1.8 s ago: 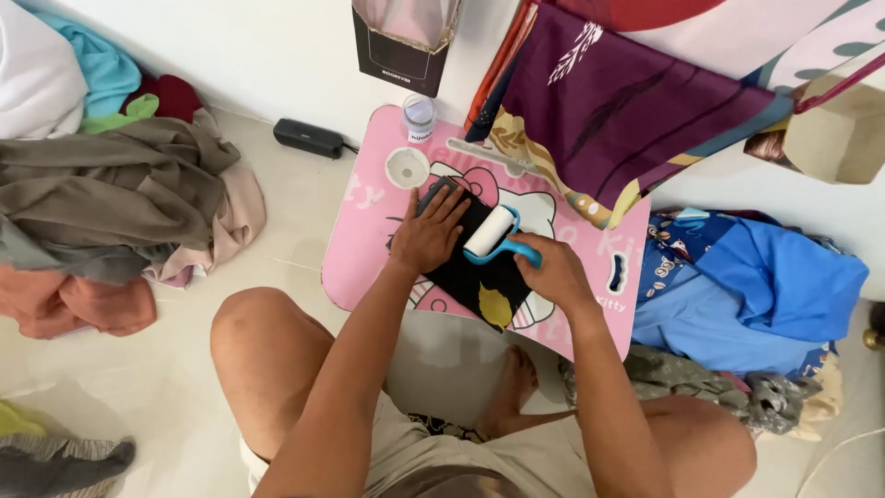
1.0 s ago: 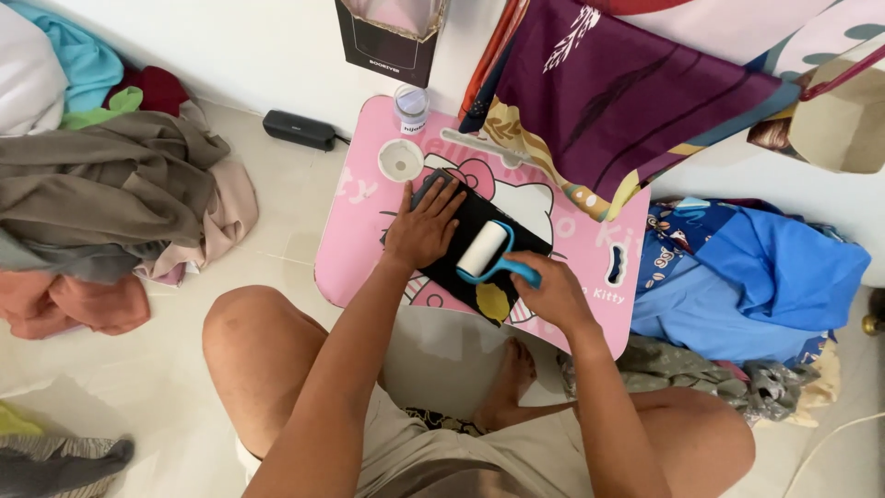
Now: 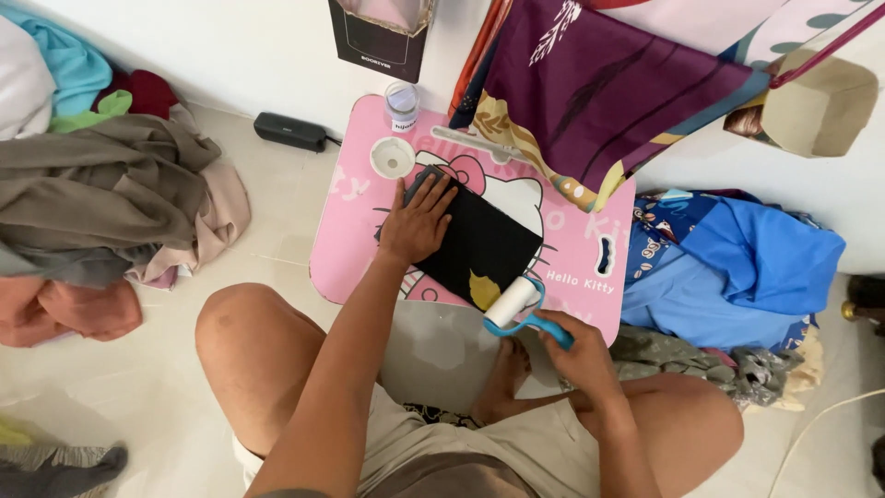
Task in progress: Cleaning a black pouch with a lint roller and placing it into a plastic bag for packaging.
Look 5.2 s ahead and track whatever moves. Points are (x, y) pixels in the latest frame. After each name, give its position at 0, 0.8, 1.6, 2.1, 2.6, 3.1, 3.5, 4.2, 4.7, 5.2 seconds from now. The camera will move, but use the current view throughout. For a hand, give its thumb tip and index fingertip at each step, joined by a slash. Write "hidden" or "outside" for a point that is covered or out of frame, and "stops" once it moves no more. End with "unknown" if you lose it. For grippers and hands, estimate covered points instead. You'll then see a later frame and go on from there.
black folded fabric pouch with yellow leaf print: (465, 241) (480, 256) (483, 259) (450, 262) (446, 257) (445, 257) (447, 259) (460, 243) (459, 241) (456, 249)
blue-handled lint roller: (523, 313) (509, 227) (522, 229) (565, 263) (471, 229) (474, 232) (436, 220) (490, 267) (425, 240) (493, 250)
left hand: (448, 217)/(455, 188) (460, 246)/(446, 217) (464, 248)/(452, 217) (527, 300)/(525, 258) (536, 320)/(531, 275) (540, 322)/(533, 271) (543, 323)/(539, 282) (475, 358)/(506, 328) (493, 337)/(510, 310) (508, 330)/(516, 308)
right hand: (545, 339)/(536, 319) (509, 249)/(514, 229) (525, 252)/(528, 230) (578, 290)/(584, 269) (488, 242)/(478, 229) (492, 243)/(481, 227) (451, 235)/(441, 221) (506, 289)/(498, 270) (441, 253)/(427, 239) (510, 266)/(499, 249)

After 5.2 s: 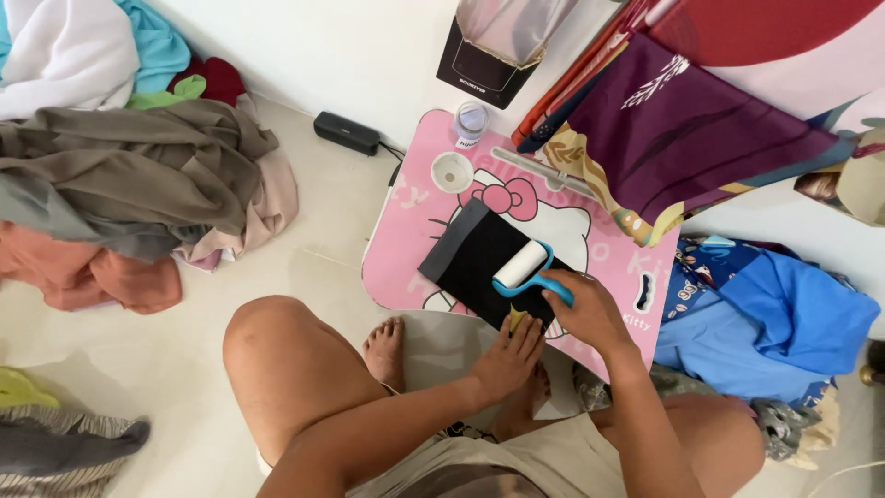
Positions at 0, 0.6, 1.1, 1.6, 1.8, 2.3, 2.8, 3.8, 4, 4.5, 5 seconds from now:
black folded fabric pouch with yellow leaf print: (494, 270) (501, 278) (494, 275) (497, 264) (497, 262) (511, 263) (499, 275) (521, 276) (516, 278) (518, 284) (521, 289)
blue-handled lint roller: (530, 275) (533, 249) (569, 297) (507, 304) (554, 329) (758, 324) outside (880, 225) stops
left hand: (532, 356)/(543, 335) (483, 252)/(502, 233) (444, 267)/(466, 233) (449, 268)/(467, 225) (451, 266)/(467, 223) (467, 272)/(476, 226) (477, 299)/(457, 270) (466, 279)/(451, 266) (458, 286)/(445, 278) (434, 291)/(489, 269) (467, 305)/(500, 302)
right hand: (549, 296)/(539, 276) (552, 269)/(544, 249) (589, 314)/(577, 295) (522, 321)/(510, 304) (572, 344)/(556, 327) (742, 357)/(770, 334) (854, 245)/outside (532, 353)/(552, 292) (528, 326)/(522, 293) (535, 319)/(520, 297) (538, 333)/(522, 303)

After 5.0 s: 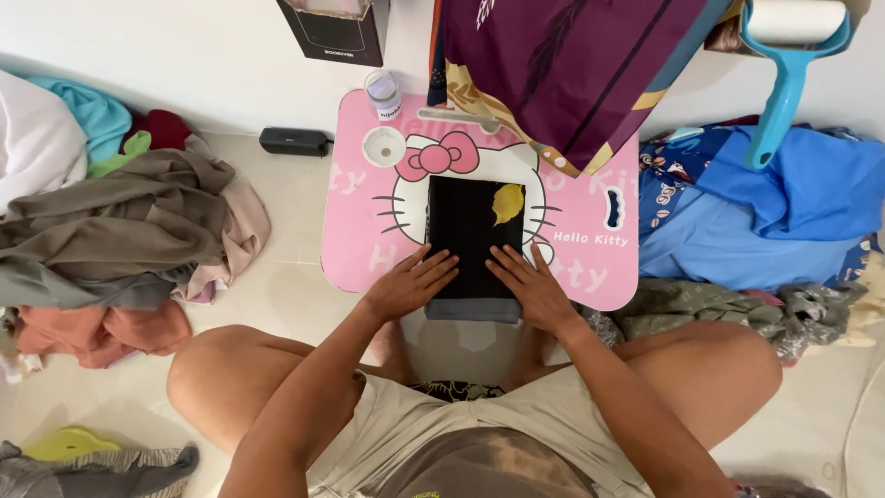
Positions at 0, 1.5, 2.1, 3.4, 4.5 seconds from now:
left hand: (432, 278)/(461, 267) (450, 231)/(435, 237) (458, 239)/(439, 206) (448, 224)/(418, 196) (450, 224)/(416, 205)
right hand: (516, 288)/(484, 261) (522, 244)/(528, 258) (518, 237)/(523, 244) (522, 223)/(523, 233) (527, 225)/(529, 235)

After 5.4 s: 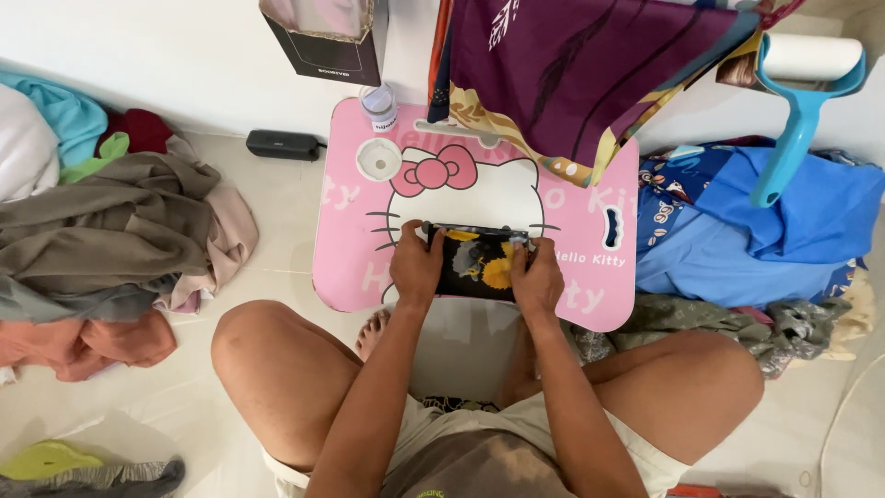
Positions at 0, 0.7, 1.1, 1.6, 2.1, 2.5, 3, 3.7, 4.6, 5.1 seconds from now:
black folded fabric pouch with yellow leaf print: (477, 261) (484, 261) (481, 261) (471, 254) (464, 253) (463, 262) (461, 249) (446, 238) (449, 241) (439, 247)
blue-handled lint roller: (805, 100) (805, 100) (805, 100) (805, 100) (805, 100) (828, 111) outside (429, 240) (444, 260) (406, 227)
left hand: (443, 232)/(421, 227) (489, 267)/(479, 237) (489, 269)/(474, 232) (478, 258)/(467, 219) (546, 294)/(530, 252) (542, 301)/(529, 260) (540, 301)/(531, 258) (523, 297)/(512, 276) (516, 312)/(501, 293) (517, 293)/(508, 298)
right hand: (521, 245)/(534, 244) (493, 271)/(507, 240) (490, 276)/(510, 238) (522, 269)/(553, 235) (672, 259)/(697, 238) (760, 161)/(839, 134) (833, 202)/outside (463, 255)/(452, 235) (482, 272)/(471, 254) (439, 234)/(427, 218)

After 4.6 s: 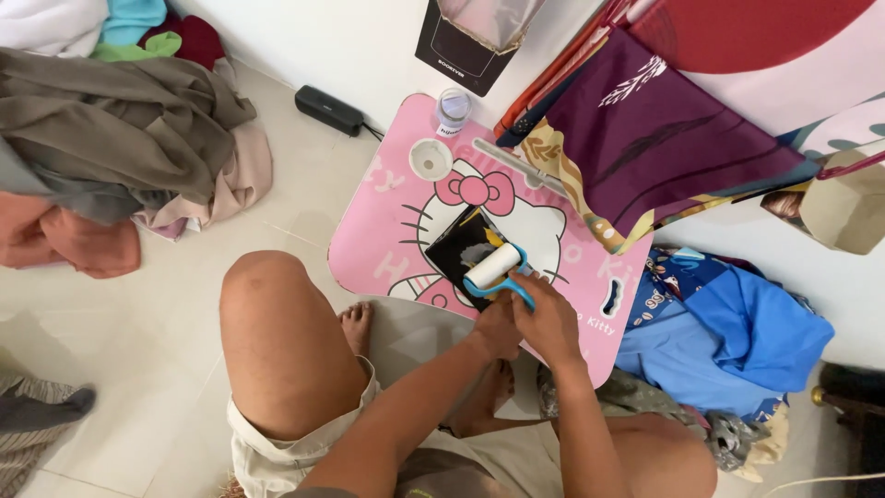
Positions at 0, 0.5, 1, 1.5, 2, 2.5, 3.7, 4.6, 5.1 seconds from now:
black folded fabric pouch with yellow leaf print: (476, 259) (471, 261) (473, 259) (476, 258) (475, 258) (475, 260) (523, 292) stops
blue-handled lint roller: (501, 277) (471, 234) (505, 279) (480, 241) (473, 232) (470, 228) (580, 311) (526, 271) (568, 307)
left hand: (518, 346)/(508, 323) (529, 328)/(520, 330) (514, 342)/(508, 324) (525, 332)/(518, 325) (528, 330)/(519, 323) (522, 338)/(514, 327) (493, 310)/(497, 281) (493, 357)/(500, 316) (492, 282)/(490, 254)
right hand: (517, 299)/(510, 279) (488, 250)/(480, 231) (520, 303)/(511, 281) (496, 257)/(487, 242) (490, 249)/(482, 233) (487, 246)/(479, 227) (578, 333)/(590, 311) (525, 293)/(530, 273) (562, 328)/(575, 307)

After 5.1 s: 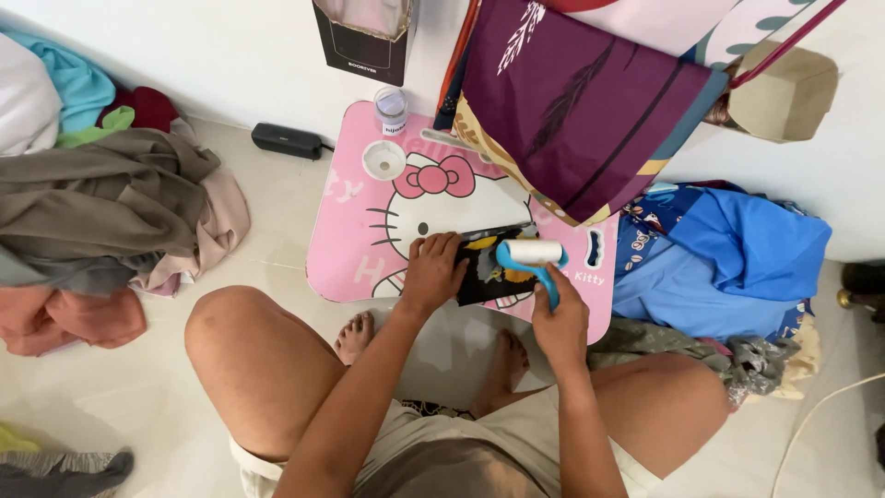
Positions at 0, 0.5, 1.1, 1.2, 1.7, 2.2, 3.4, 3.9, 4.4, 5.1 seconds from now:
black folded fabric pouch with yellow leaf print: (494, 264) (502, 279) (481, 254) (479, 254) (484, 246) stops
blue-handled lint roller: (535, 264) (518, 231) (568, 271) (558, 273) (486, 283) (480, 221) (487, 204) (483, 245) (506, 216) (534, 223)
left hand: (468, 260)/(461, 235) (481, 281)/(463, 263) (490, 282)/(477, 249) (495, 284)/(471, 249) (474, 326)/(478, 290) (472, 315)/(478, 291) (480, 340)/(477, 286) (485, 329)/(478, 286) (480, 339)/(478, 284) (472, 319)/(460, 278)
right hand: (541, 287)/(549, 264) (533, 251)/(534, 230) (576, 294)/(586, 273) (566, 293)/(575, 273) (489, 306)/(493, 285) (479, 241)/(484, 224) (488, 221)/(494, 206) (482, 265)/(490, 250) (508, 235)/(515, 221) (537, 243)/(544, 227)

